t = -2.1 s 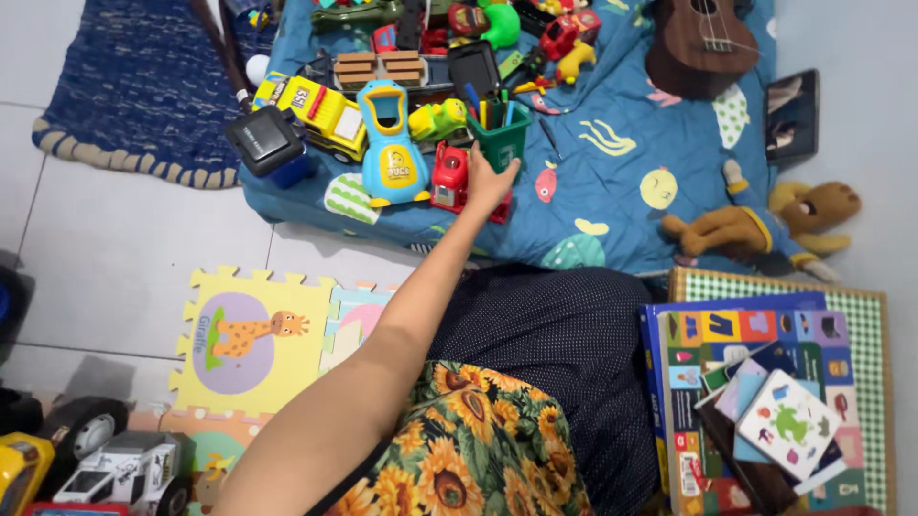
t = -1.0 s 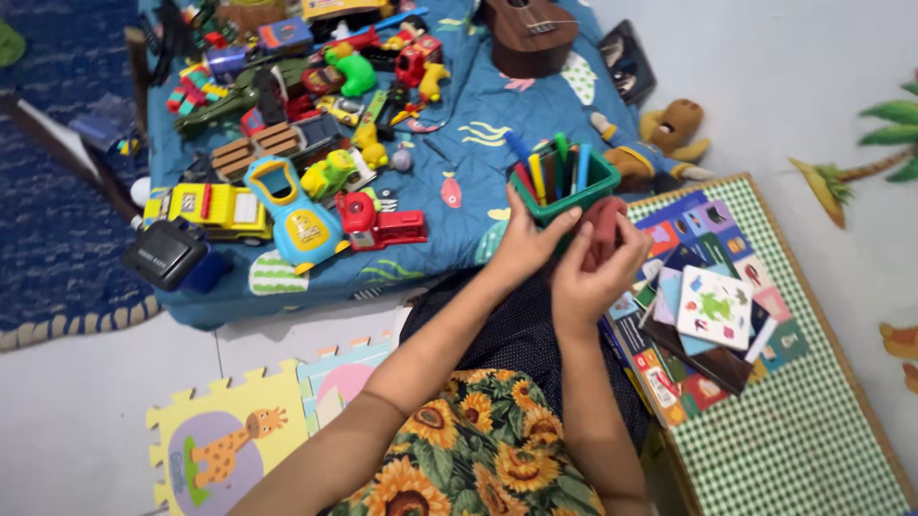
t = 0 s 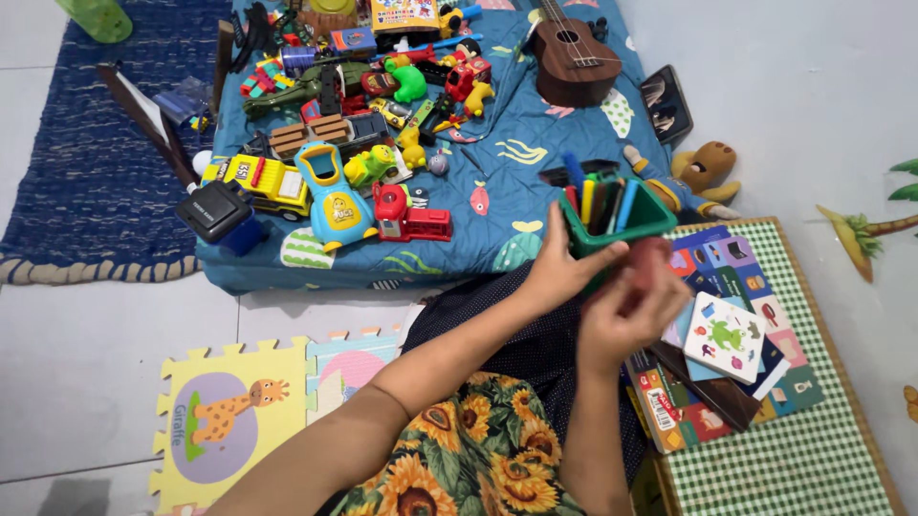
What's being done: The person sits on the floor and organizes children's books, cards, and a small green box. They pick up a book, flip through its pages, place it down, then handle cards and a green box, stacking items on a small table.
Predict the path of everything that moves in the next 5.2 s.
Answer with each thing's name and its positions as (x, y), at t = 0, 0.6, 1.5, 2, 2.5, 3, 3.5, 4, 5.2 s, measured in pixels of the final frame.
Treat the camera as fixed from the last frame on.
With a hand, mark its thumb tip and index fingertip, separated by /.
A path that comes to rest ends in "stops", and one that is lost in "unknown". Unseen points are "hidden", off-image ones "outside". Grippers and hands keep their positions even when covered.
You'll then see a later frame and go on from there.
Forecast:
green mini bin with black lid and markers: (612, 222) (628, 242) (631, 273) (637, 301) (633, 280) (590, 252) (595, 311) (573, 286) (567, 261)
reddish-brown cloth: (645, 272) (624, 317) (654, 329) (623, 359) (622, 346) (627, 328) (647, 352) (596, 362) (562, 349)
left hand: (623, 248)/(584, 193) (621, 271)/(608, 186) (635, 307)/(603, 212) (630, 328)/(629, 237) (617, 300)/(618, 248) (592, 305)/(564, 224) (564, 339)/(586, 273) (545, 318)/(561, 259) (566, 311)/(563, 256)
right hand: (635, 270)/(659, 254) (669, 285)/(677, 267) (680, 306)/(696, 284) (688, 313)/(703, 305) (684, 316)/(707, 290) (630, 318)/(702, 324) (680, 304)/(685, 295) (623, 305)/(632, 295) (597, 302)/(599, 288)

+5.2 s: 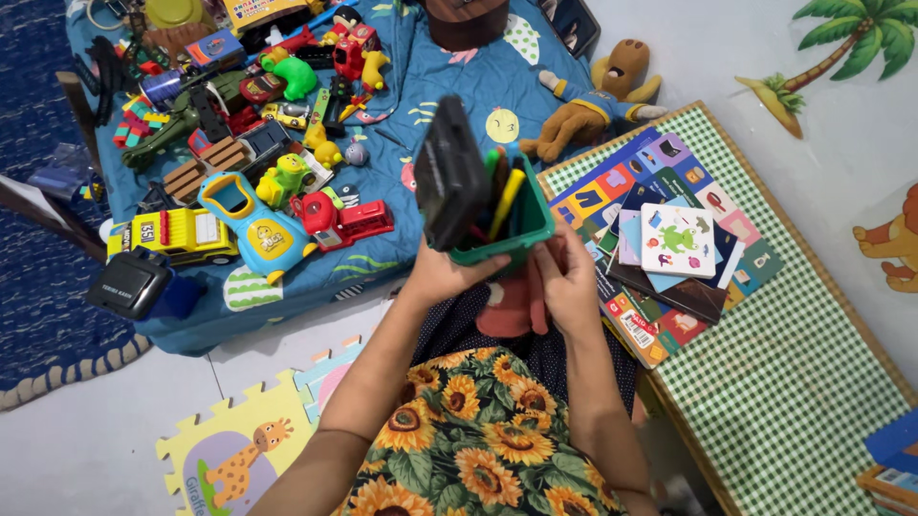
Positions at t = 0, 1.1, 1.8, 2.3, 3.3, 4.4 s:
green mini bin with black lid and markers: (491, 215) (486, 189) (579, 309) (562, 297) (570, 290) (585, 341)
reddish-brown cloth: (516, 301) (662, 231) (666, 246) stops
left hand: (506, 264)/(485, 211) (507, 236)/(466, 178) (531, 344)/(562, 275) (532, 314)/(561, 241) (533, 324)/(553, 261) (535, 364)/(574, 315)
right hand: (534, 244)/(532, 230) (658, 214)/(674, 201) (623, 299)/(611, 219) (613, 354)/(630, 323) (614, 263)/(637, 233) (698, 287)/(615, 235)

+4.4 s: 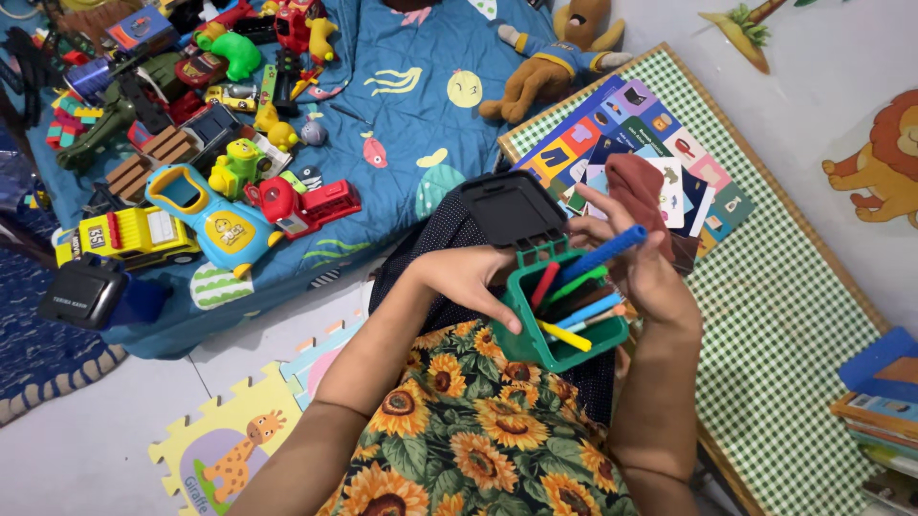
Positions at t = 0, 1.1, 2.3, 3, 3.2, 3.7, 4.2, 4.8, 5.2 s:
green mini bin with black lid and markers: (562, 304) (577, 283) (694, 241) (848, 302) (861, 304) (888, 326) outside outside outside
left hand: (514, 332)/(551, 278) (537, 302)/(571, 201) (598, 208)/(612, 159) (497, 210)/(499, 197) (495, 208)/(497, 197) (491, 204)/(496, 195) stops
right hand: (670, 238)/(586, 191) (591, 347)/(664, 207) (699, 286)/(887, 249) (832, 353)/outside (859, 346)/outside (871, 370)/outside outside outside outside

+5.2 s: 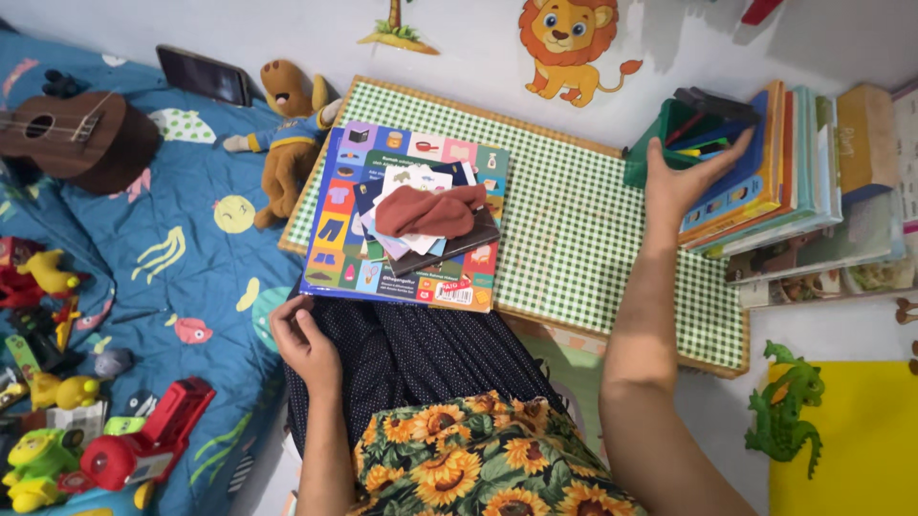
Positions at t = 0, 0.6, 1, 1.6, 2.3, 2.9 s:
reddish-brown cloth: (429, 212) (429, 212) (429, 212) (429, 212) (429, 212) (385, 213)
right hand: (653, 145)/(751, 131) (654, 138)/(759, 139) (649, 156)/(721, 163) (646, 151)/(710, 161) (626, 209)/(655, 193) (381, 220)/(387, 187)

